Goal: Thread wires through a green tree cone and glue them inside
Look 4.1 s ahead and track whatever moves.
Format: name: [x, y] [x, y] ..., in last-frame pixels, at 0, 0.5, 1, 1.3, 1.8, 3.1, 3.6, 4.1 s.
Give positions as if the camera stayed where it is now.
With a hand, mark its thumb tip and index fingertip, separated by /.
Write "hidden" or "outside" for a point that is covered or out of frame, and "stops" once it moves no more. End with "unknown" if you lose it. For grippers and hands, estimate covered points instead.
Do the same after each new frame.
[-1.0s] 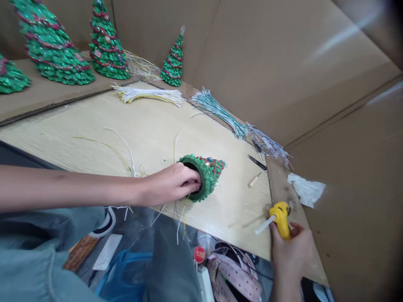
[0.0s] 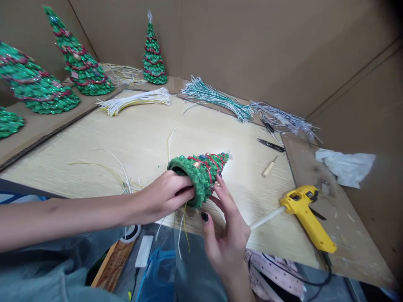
left hand: [197, 188]/[192, 201] [194, 189]/[184, 203] [193, 190]/[186, 201] [194, 191]/[185, 203] [194, 186]/[183, 199] [195, 186]/[183, 198] [194, 186]/[186, 197] [191, 185]/[180, 199]
right hand: [206, 215]/[217, 187] [209, 217]/[216, 189] [211, 217]/[210, 193] [211, 216]/[209, 194] [207, 214]/[211, 187] [209, 212]/[206, 187] [206, 214]/[206, 187] [202, 211]/[205, 181]

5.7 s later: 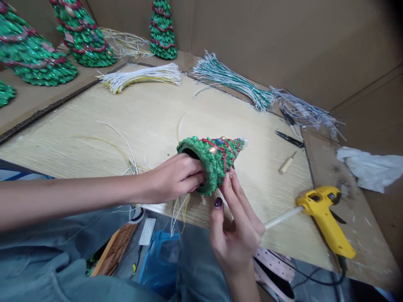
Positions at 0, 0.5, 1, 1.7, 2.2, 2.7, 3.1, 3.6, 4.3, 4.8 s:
small green Christmas tree cone with wires: [213, 160] [213, 160] [216, 162] [217, 161] [217, 166] [214, 166] [212, 164] [212, 164] [215, 168] [214, 163]
left hand: [205, 178]/[193, 189] [209, 177]/[195, 191] [224, 182]/[196, 190] [215, 178]/[196, 192] [217, 184]/[194, 193] [216, 182]/[195, 194] [215, 182]/[198, 191] [218, 184]/[200, 191] [190, 161]/[192, 157] [197, 201]/[227, 164]
right hand: [219, 205]/[225, 176] [218, 209]/[233, 176] [220, 206]/[232, 177] [223, 202]/[228, 180] [219, 197]/[225, 185] [221, 191]/[221, 187] [221, 191]/[222, 184] [221, 190]/[223, 183] [256, 190]/[256, 176] [275, 171]/[261, 172]

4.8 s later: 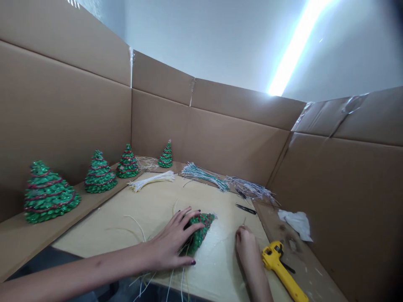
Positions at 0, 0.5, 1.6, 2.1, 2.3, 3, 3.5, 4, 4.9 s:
wooden-handled awl: [244, 224] [238, 224] [211, 232] [210, 233] [210, 232] [219, 230] [220, 232] [222, 234] [223, 234]
left hand: [190, 263]/[204, 227] [189, 254]/[200, 225] [189, 249]/[200, 226] [192, 248]/[200, 225] [191, 248]/[201, 224] stops
right hand: [242, 234]/[234, 237] [240, 234]/[235, 227] [207, 235]/[204, 228] [207, 235]/[202, 230] [208, 234]/[204, 228] [215, 232]/[213, 227] [213, 232]/[211, 227] [215, 232]/[212, 228] [217, 235]/[214, 231]

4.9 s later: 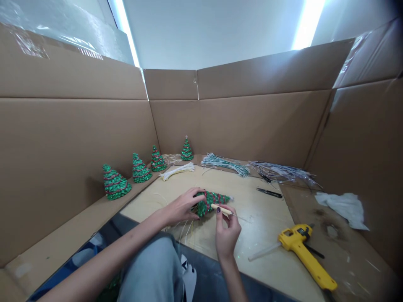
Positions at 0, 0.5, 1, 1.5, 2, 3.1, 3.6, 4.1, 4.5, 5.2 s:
wooden-handled awl: [223, 210] [222, 211] [221, 205] [221, 216] [219, 219] [218, 218] [218, 219] [226, 216] [225, 227] [220, 224]
left hand: [199, 220]/[207, 205] [199, 221]/[208, 206] [198, 220]/[206, 205] [206, 208]/[209, 194] [205, 189]/[214, 196] [202, 191]/[212, 197] stops
right hand: [220, 211]/[218, 208] [219, 210]/[219, 208] [217, 205]/[217, 201] [215, 211]/[216, 207] [214, 214]/[214, 211] [214, 214]/[212, 208] [215, 215]/[214, 210] [222, 218]/[221, 210] [224, 227]/[215, 216] [219, 226]/[212, 212]

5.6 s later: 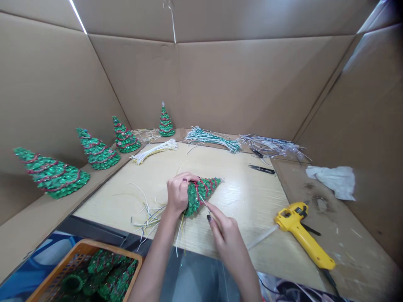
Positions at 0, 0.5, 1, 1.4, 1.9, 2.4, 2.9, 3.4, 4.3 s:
small green Christmas tree cone with wires: [200, 194] [200, 194] [200, 195] [200, 195] [202, 198] [203, 198] [203, 199] [200, 201] [202, 203]
wooden-handled awl: [210, 212] [211, 213] [209, 211] [226, 215] [240, 222] [235, 223] [230, 223] [216, 192] [271, 205]
left hand: [187, 178]/[201, 184] [187, 179]/[201, 184] [188, 180]/[202, 185] [188, 181]/[202, 186] [191, 188]/[205, 192] [193, 191]/[206, 193] stops
right hand: [212, 218]/[203, 201] [214, 221]/[204, 203] [212, 222]/[204, 202] [222, 214]/[218, 206] [233, 215]/[231, 213] [226, 218]/[223, 216] [221, 219]/[216, 216] [208, 194]/[207, 202] [284, 206]/[274, 191]

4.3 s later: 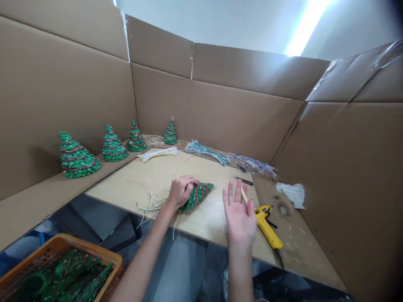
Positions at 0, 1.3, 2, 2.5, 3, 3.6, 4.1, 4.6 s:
wooden-handled awl: [244, 195] [237, 199] [223, 203] [221, 203] [217, 203] stops
left hand: [193, 182]/[200, 187] [202, 209]/[204, 219] [195, 202]/[186, 184] [195, 202]/[186, 184] [195, 202]/[185, 182] stops
right hand: [251, 196]/[246, 186] [244, 203]/[237, 191] [220, 201]/[215, 200] [217, 200]/[213, 200] [215, 199]/[213, 202] stops

